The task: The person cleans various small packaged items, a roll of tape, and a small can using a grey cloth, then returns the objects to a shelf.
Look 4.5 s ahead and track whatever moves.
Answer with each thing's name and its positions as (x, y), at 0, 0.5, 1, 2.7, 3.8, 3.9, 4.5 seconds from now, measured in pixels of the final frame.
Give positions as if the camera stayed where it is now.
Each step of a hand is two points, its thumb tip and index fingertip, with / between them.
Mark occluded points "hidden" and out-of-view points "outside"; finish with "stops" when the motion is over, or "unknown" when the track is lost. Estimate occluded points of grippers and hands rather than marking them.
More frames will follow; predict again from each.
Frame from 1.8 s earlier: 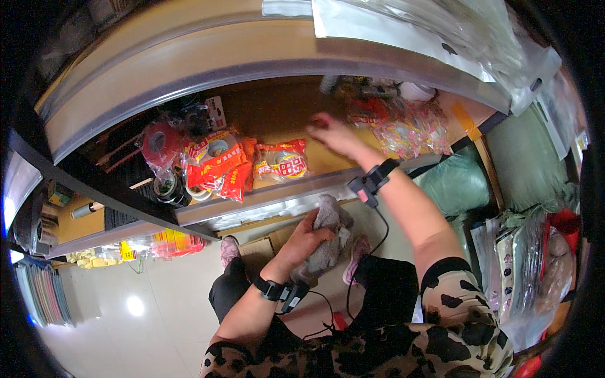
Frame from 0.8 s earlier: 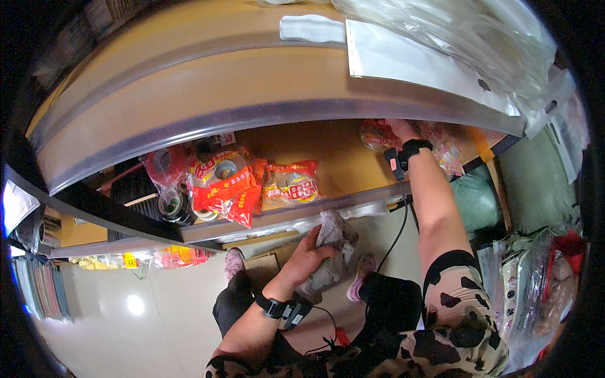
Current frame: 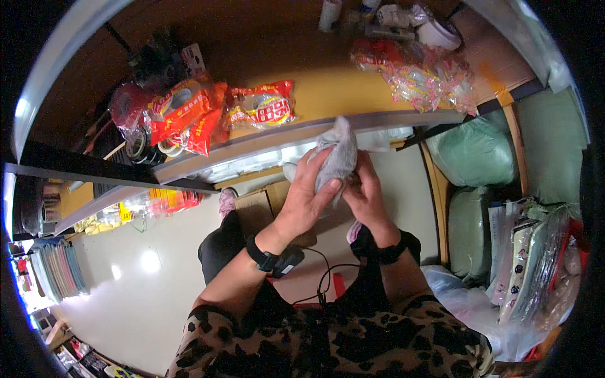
grey cloth: (337, 156) (323, 197) (329, 204) (333, 174) (368, 167) (343, 175) (344, 198)
yellow tape roll in clear wrap: hidden (353, 180) (330, 178) (313, 165) (326, 173) (318, 169) (333, 186)
left hand: (335, 179)/(327, 149) (325, 162)/(316, 156) (324, 170)/(330, 153) (314, 163)/(327, 154) (319, 167)/(337, 164) (317, 167)/(334, 166) (329, 185)/(335, 172)
right hand: (339, 179)/(346, 149) (365, 181)/(349, 159) (325, 200)/(342, 146) (338, 203)/(335, 188) (409, 158)/(383, 142) (345, 198)/(345, 168) (353, 165)/(345, 151)

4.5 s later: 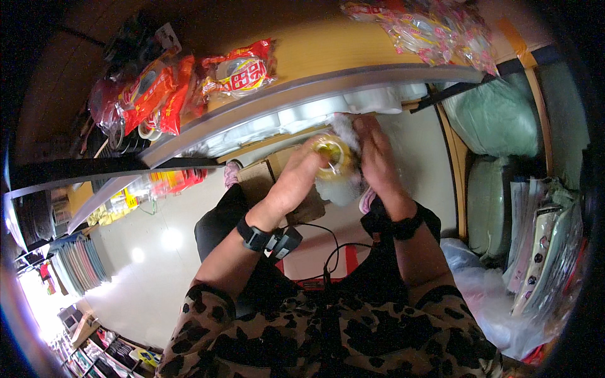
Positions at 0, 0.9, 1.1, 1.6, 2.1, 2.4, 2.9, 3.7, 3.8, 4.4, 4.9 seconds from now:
grey cloth: (342, 170) (355, 151) (367, 140) (361, 152) (357, 151) (364, 148) (362, 152) (363, 152) (353, 164) (359, 158) (357, 143)
yellow tape roll in clear wrap: (332, 157) (332, 175) (332, 161) (332, 177) (324, 172) (334, 153) (317, 140) (318, 144) (319, 148) (322, 154) (326, 150)
left hand: (324, 156)/(333, 141) (328, 168)/(330, 146) (330, 157)/(333, 139) (329, 165)/(344, 152) (315, 151)/(325, 142) (313, 141)/(326, 128) (292, 122)/(326, 120) (301, 129)/(339, 131) (300, 132)/(335, 133) (295, 127)/(341, 135) (303, 130)/(333, 131)
right hand: (351, 132)/(342, 117) (361, 126)/(342, 122) (387, 131)/(359, 111) (361, 126)/(367, 112) (348, 149)/(345, 127) (359, 134)/(362, 123) (390, 122)/(389, 103) (374, 128)/(366, 108) (348, 143)/(349, 116) (367, 125)/(367, 114) (359, 129)/(365, 115)

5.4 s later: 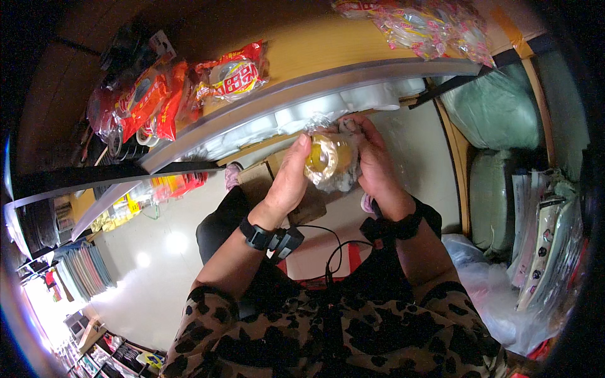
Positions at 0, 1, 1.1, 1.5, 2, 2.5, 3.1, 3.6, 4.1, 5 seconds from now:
grey cloth: (348, 161) (318, 174) (317, 172) (309, 179) (301, 150) (304, 163) (305, 166) (305, 156) (308, 153) (319, 122)
yellow tape roll in clear wrap: (328, 158) (316, 150) (316, 148) (309, 151) (300, 131) (213, 72) stops
can-shaped stack of clear tape with blue label: hidden outside outside outside outside outside outside hidden hidden (337, 159)
left hand: (306, 138)/(329, 140) (303, 129)/(317, 138) (302, 130)/(312, 135) (300, 130)/(314, 134) (276, 119)/(298, 122) (297, 130)/(305, 123) (301, 132)/(310, 126) (300, 135)/(309, 127) (300, 139)/(303, 122) (322, 131)/(328, 114)
right hand: (350, 130)/(344, 124) (325, 179)/(329, 127) (333, 169)/(334, 124) (320, 179)/(323, 123) (320, 142)/(339, 89) (237, 80)/(236, 39) (272, 55)/(279, 25) outside outside (352, 133)/(343, 121)

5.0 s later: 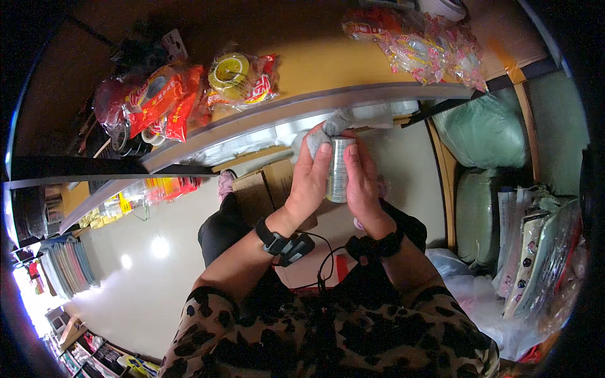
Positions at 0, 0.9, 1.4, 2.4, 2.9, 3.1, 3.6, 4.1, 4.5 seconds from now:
grey cloth: (323, 134) (315, 143) (334, 128) (340, 154) (355, 128) (363, 143) (358, 135) (343, 137) (338, 142)
can-shaped stack of clear tape with blue label: (339, 170) (336, 164) (334, 159) (334, 156) (344, 152) (336, 151) (346, 161) (327, 149) (315, 148)
left hand: (326, 144)/(332, 127) (335, 140)/(331, 134) (346, 158)/(326, 129) (344, 158)/(328, 124) (351, 169)/(330, 131) (342, 169)/(329, 133) (346, 177)/(340, 144) (329, 149)/(324, 129) (305, 134)/(325, 131)
right hand: (354, 147)/(345, 135) (350, 146)/(330, 140) (349, 141)/(342, 138) (353, 144)/(340, 140) (370, 137)/(356, 128) (383, 129)/(363, 122) (372, 133)/(359, 130) (342, 145)/(347, 127) (331, 158)/(330, 144)

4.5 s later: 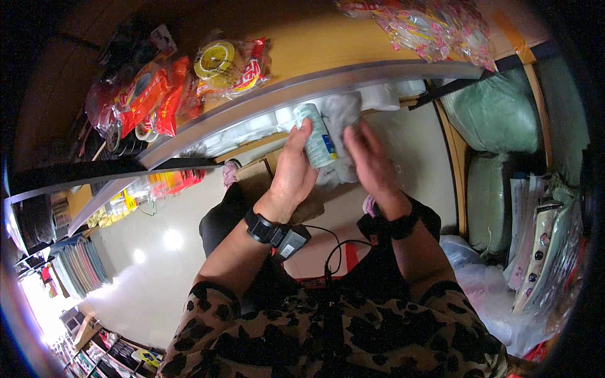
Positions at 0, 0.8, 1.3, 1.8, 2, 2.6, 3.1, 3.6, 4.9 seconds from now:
grey cloth: (340, 128) (330, 128) (350, 136) (355, 126) (359, 135) (335, 143) (337, 189) (326, 190) (299, 166)
can-shaped stack of clear tape with blue label: (315, 135) (309, 138) (315, 139) (335, 158) (338, 156) (337, 148) (341, 149) (333, 148) (199, 6)
left hand: (304, 121)/(326, 116) (301, 126)/(313, 123) (304, 125)/(313, 119) (340, 156)/(338, 122) (343, 159)/(340, 123) (322, 134)/(337, 125) (328, 130)/(340, 138) (325, 133)/(333, 139) (295, 131)/(301, 135)
right hand: (333, 145)/(332, 130) (331, 145)/(335, 126) (358, 125)/(352, 119) (360, 124)/(352, 117) (365, 127)/(354, 124) (337, 147)/(341, 120) (340, 149)/(336, 138) (330, 152)/(338, 125) (223, 8)/outside

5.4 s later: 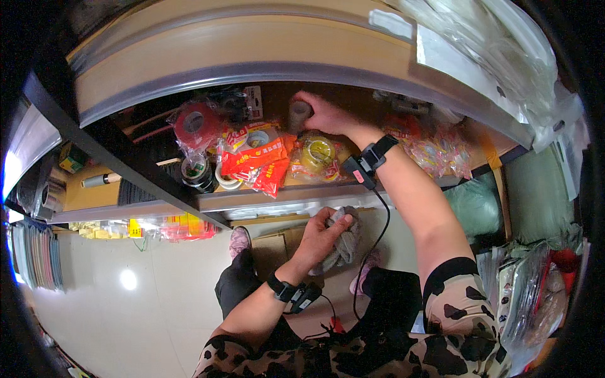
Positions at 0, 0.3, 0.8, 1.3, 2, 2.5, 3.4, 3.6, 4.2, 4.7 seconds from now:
grey cloth: (342, 240) (344, 242) (344, 245) (337, 243) (339, 242) (348, 222) (361, 238) (367, 222) (371, 230) (362, 238)
short stack of small clear tape rolls: hidden hidden hidden hidden hidden (378, 197) (366, 231) (360, 228) stops
small clear tape roll: hidden hidden hidden hidden hidden (394, 201) (386, 236) (396, 237) (392, 245) hidden
left hand: (350, 217)/(346, 219) (352, 219)/(347, 223) (352, 224)/(346, 225) (344, 222)/(340, 223) (346, 219)/(342, 221) (339, 203)/(346, 201) (372, 238)/(370, 224) (369, 235)/(366, 214) (372, 237)/(366, 204) (370, 232)/(364, 217)
right hand: (300, 125)/(290, 101) (304, 120)/(298, 101) (404, 80)/(408, 80) (391, 97)/(397, 95) (388, 98)/(393, 94) (406, 190)/(386, 183) (382, 239)/(375, 223) (395, 227)/(391, 218) (391, 237)/(378, 223) (372, 235)/(371, 226)

